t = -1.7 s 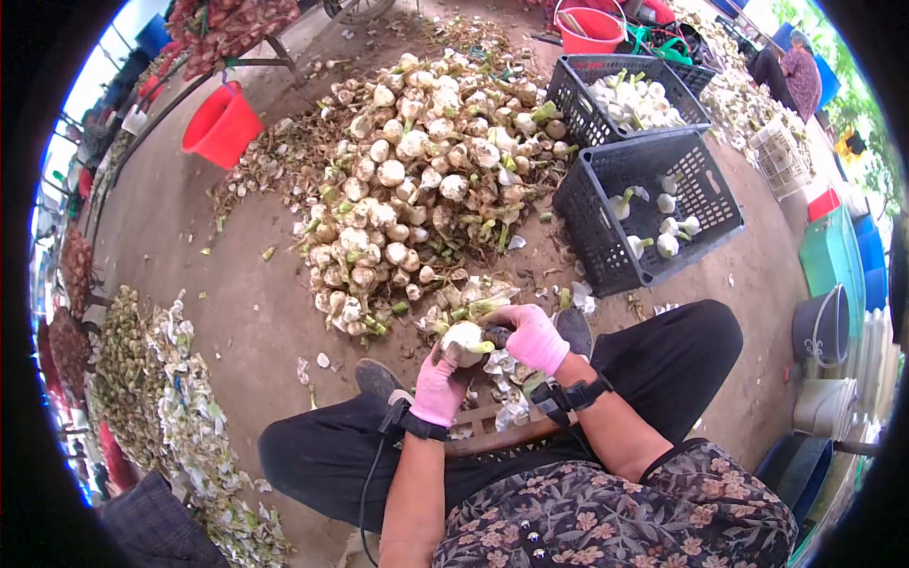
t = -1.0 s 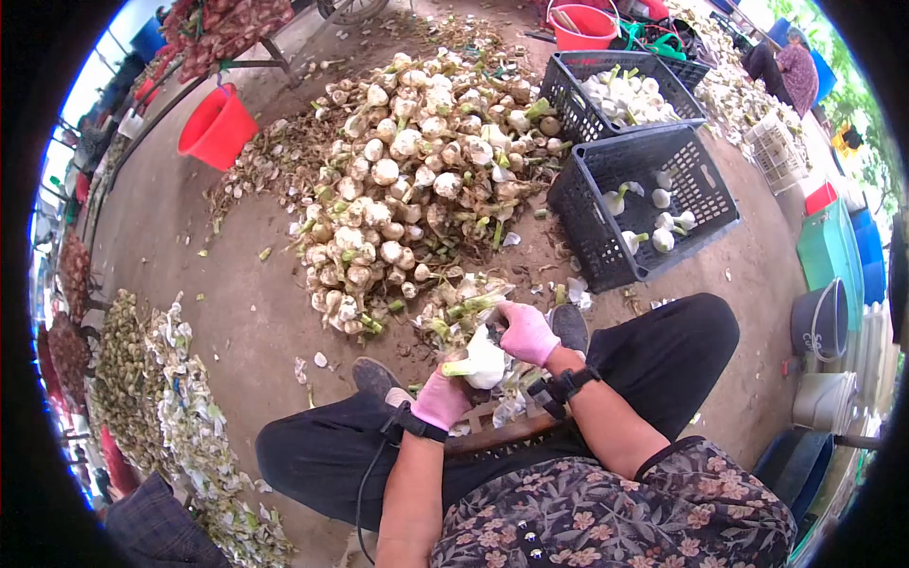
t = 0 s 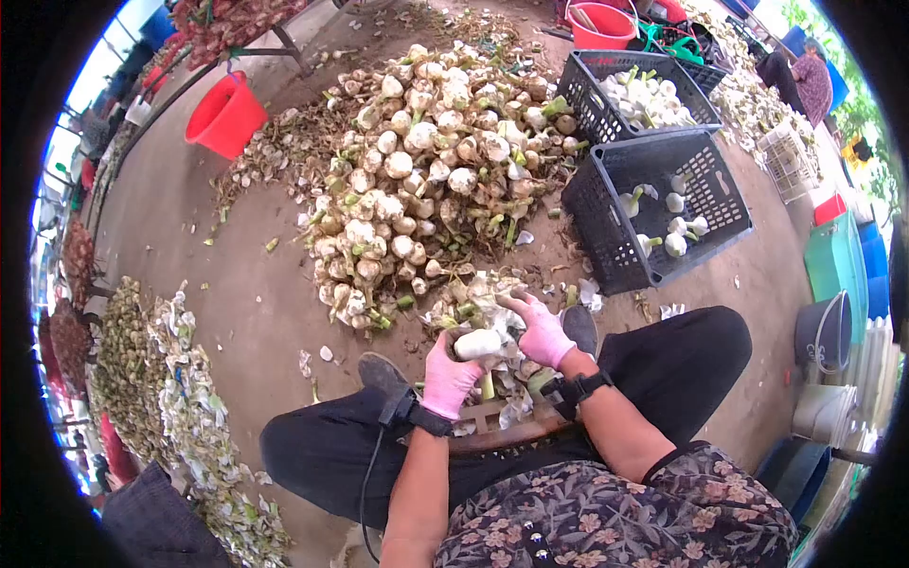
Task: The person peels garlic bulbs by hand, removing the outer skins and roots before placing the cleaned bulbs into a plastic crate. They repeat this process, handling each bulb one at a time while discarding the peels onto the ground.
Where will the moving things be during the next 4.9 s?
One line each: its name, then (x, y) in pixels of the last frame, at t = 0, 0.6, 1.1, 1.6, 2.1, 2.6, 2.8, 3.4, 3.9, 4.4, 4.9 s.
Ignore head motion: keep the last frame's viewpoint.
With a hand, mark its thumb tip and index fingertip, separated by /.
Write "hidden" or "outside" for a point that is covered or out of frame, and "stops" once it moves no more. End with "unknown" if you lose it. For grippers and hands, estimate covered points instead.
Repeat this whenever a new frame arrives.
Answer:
garlic bulb: (477, 344) (581, 242) (613, 233) (639, 226) stops
garlic bulb: hidden hidden hidden (467, 288) (483, 334) (481, 333) (476, 333) (471, 331) (467, 345) stops
left hand: (499, 359)/(475, 332) (448, 277)/(430, 271) (403, 254)/(398, 243) (475, 306)/(461, 278) (495, 350)/(474, 317) (493, 346)/(473, 315) (492, 347)/(474, 315) (469, 331)/(470, 318) (470, 347)/(472, 329) (471, 351)/(471, 326) (465, 343)/(467, 335)
right hand: (519, 332)/(505, 304) (568, 253)/(570, 230) (653, 198)/(637, 185) (489, 280)/(486, 276) (485, 319)/(485, 317) (486, 321)/(485, 314) (484, 324)/(485, 320) (491, 326)/(490, 321) (500, 329)/(497, 321) (505, 341)/(481, 308) (493, 342)/(483, 331)

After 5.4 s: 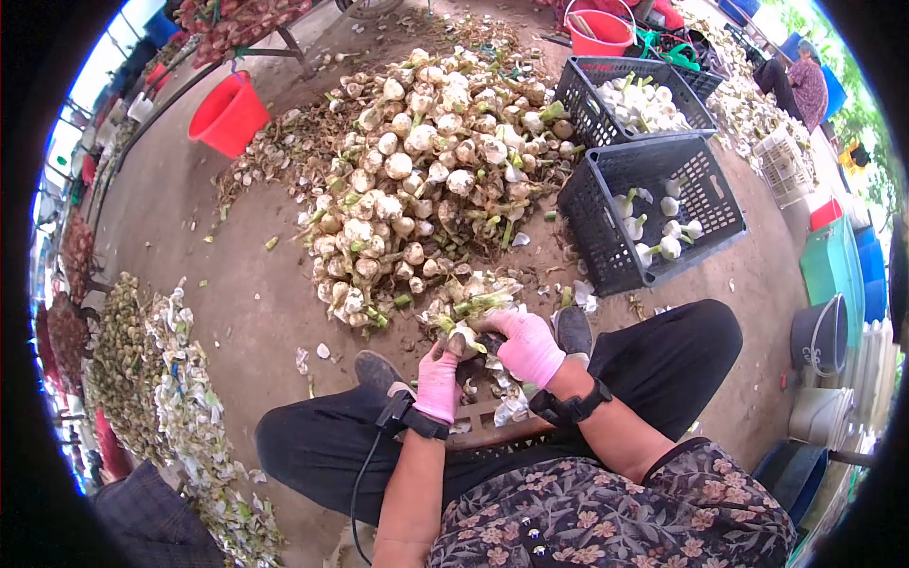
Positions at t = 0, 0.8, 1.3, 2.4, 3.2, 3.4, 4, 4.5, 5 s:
garlic bulb: (462, 339) (482, 351) (467, 337) hidden hidden hidden hidden hidden hidden
garlic bulb: hidden hidden hidden (444, 240) (458, 330) (452, 333) (461, 330) (448, 333) (473, 337)
left hand: (455, 337)/(463, 332) (460, 344)/(481, 344) (472, 337)/(465, 328) (463, 325)/(453, 316) (483, 341)/(439, 312) (481, 345)/(438, 318) (445, 330)/(456, 314) (462, 340)/(445, 320) (481, 356)/(462, 323)
right hand: (494, 341)/(479, 328) (512, 325)/(510, 316) (493, 344)/(474, 304) (470, 246)/(462, 239) (462, 308)/(464, 289) (461, 314)/(458, 299) (501, 319)/(490, 306) (482, 324)/(478, 313) (504, 318)/(497, 283)

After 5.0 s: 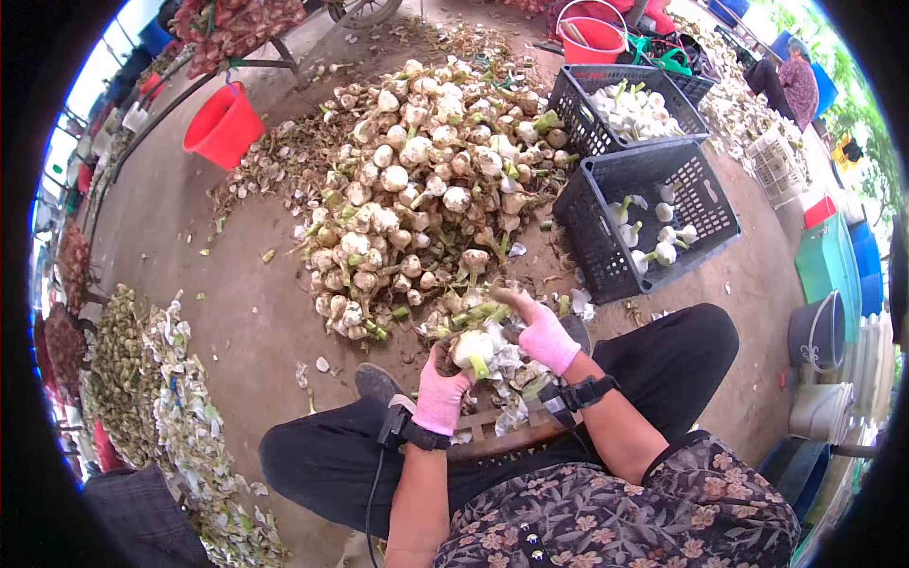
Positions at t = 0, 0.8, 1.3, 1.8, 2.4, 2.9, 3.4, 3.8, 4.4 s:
garlic bulb: (473, 349) (480, 361) (473, 349) (631, 224) hidden hidden hidden hidden hidden
garlic bulb: (474, 261) (474, 261) (474, 261) (474, 261) (463, 259) (451, 328) (455, 348) (467, 338) (450, 345)
left hand: (482, 368)/(462, 335) (459, 359)/(481, 342) (461, 357)/(463, 337) (460, 348)/(455, 335) (471, 345)/(463, 335) (466, 344)/(437, 315) (471, 358)/(446, 329) (450, 347)/(455, 329) (464, 352)/(447, 331)
right hand: (504, 330)/(495, 295) (498, 333)/(492, 322) (518, 346)/(505, 326) (609, 242)/(601, 225) (479, 275)/(461, 258) (463, 318)/(457, 313) (459, 331)/(457, 316) (488, 330)/(482, 307) (487, 335)/(474, 318)

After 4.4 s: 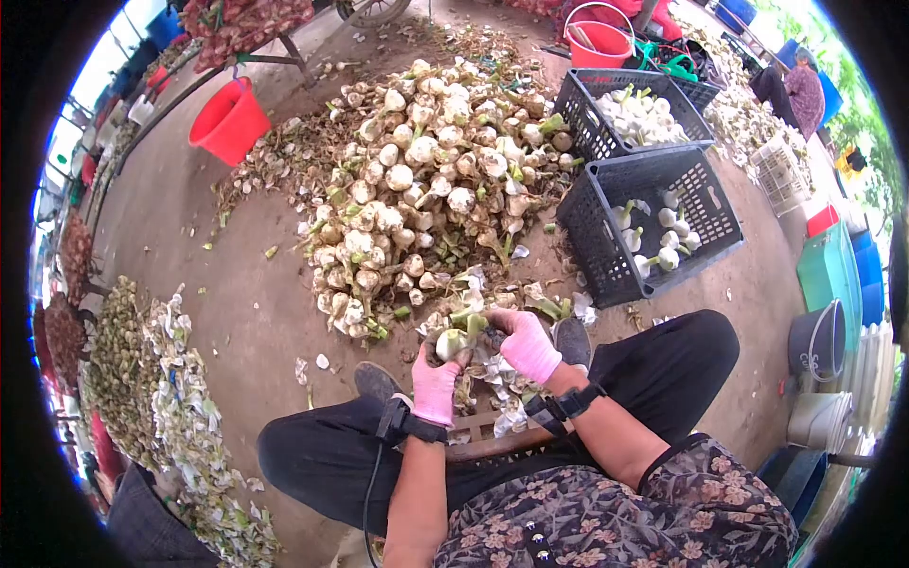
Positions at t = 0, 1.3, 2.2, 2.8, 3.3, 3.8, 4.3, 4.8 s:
garlic bulb: (452, 345) (455, 361) (444, 347) (601, 213) hidden hidden hidden hidden
garlic bulb: (487, 239) (487, 239) (487, 239) (487, 239) (488, 236) (451, 335) (454, 350) (455, 347)
small paring knife: hidden hidden (470, 367) hidden hidden hidden hidden (483, 334)
left hand: (466, 352)/(448, 331) (472, 365)/(458, 335) (418, 338)/(434, 326) (487, 349)/(490, 340) (478, 343)/(478, 334) (458, 352)/(434, 317) (481, 356)/(453, 331) (448, 345)/(445, 330)
right hand: (489, 336)/(476, 318) (485, 351)/(479, 344) (460, 368)/(461, 323) (631, 235)/(604, 217) (502, 258)/(506, 244) (471, 324)/(464, 310) (458, 332)/(467, 328) (469, 335)/(473, 330)

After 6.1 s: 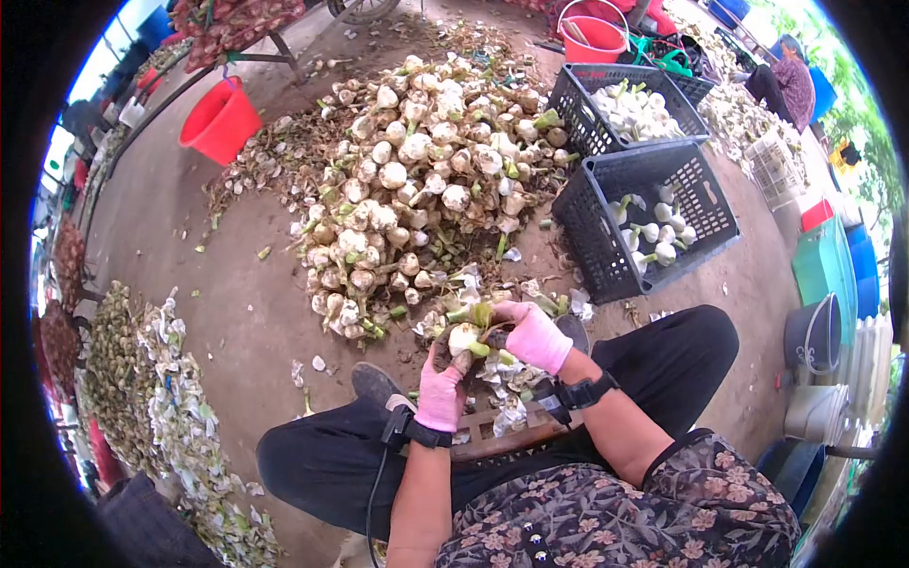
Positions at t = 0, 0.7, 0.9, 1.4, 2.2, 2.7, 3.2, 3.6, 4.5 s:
garlic bulb: (464, 339) (469, 350) (461, 343) (460, 346) (469, 355) (465, 353) (482, 368) (479, 369) (502, 325)
left hand: (466, 356)/(456, 328) (438, 350)/(462, 335) (441, 347)/(456, 332) (454, 353)/(456, 332) (450, 353)/(468, 338) (463, 356)/(465, 335) (465, 358)/(477, 348) (483, 372)/(476, 340) (493, 351)/(463, 320)
right hand: (485, 340)/(477, 318) (501, 325)/(487, 305) (502, 327)/(486, 296) (485, 342)/(477, 331) (510, 326)/(495, 314) (498, 346)/(485, 334) (504, 350)/(496, 341) (515, 344)/(500, 331) (508, 303)/(495, 303)

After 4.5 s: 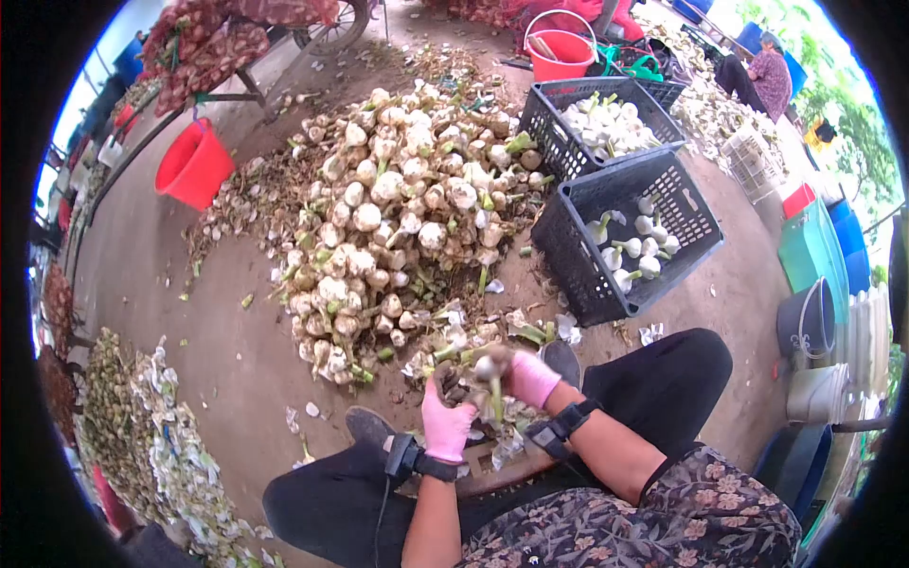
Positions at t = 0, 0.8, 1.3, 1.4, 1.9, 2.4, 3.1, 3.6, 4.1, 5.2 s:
garlic bulb: hidden (488, 235) (418, 366) (419, 368) (443, 399) (448, 392) (463, 396) (465, 391) (456, 393) (470, 406)
small paring knife: hidden hidden (435, 378) (438, 378) (457, 375) (473, 368) hidden hidden (479, 379) (479, 392)
left hand: (482, 394)/(450, 366) (465, 382)/(455, 366) (418, 371)/(413, 359) (423, 376)/(412, 361) (460, 406)/(425, 384) (420, 395)/(435, 378) (463, 414)/(454, 381) (468, 415)/(454, 376) (444, 407)/(451, 378) (485, 412)/(466, 384)
right hand: (493, 343)/(481, 343) (486, 242)/(491, 225) (431, 366)/(422, 344) (436, 368)/(427, 345) (444, 385)/(440, 369) (479, 369)/(461, 351) (495, 353)/(480, 330) (504, 352)/(486, 331) (489, 376)/(477, 362) (485, 392)/(466, 382)

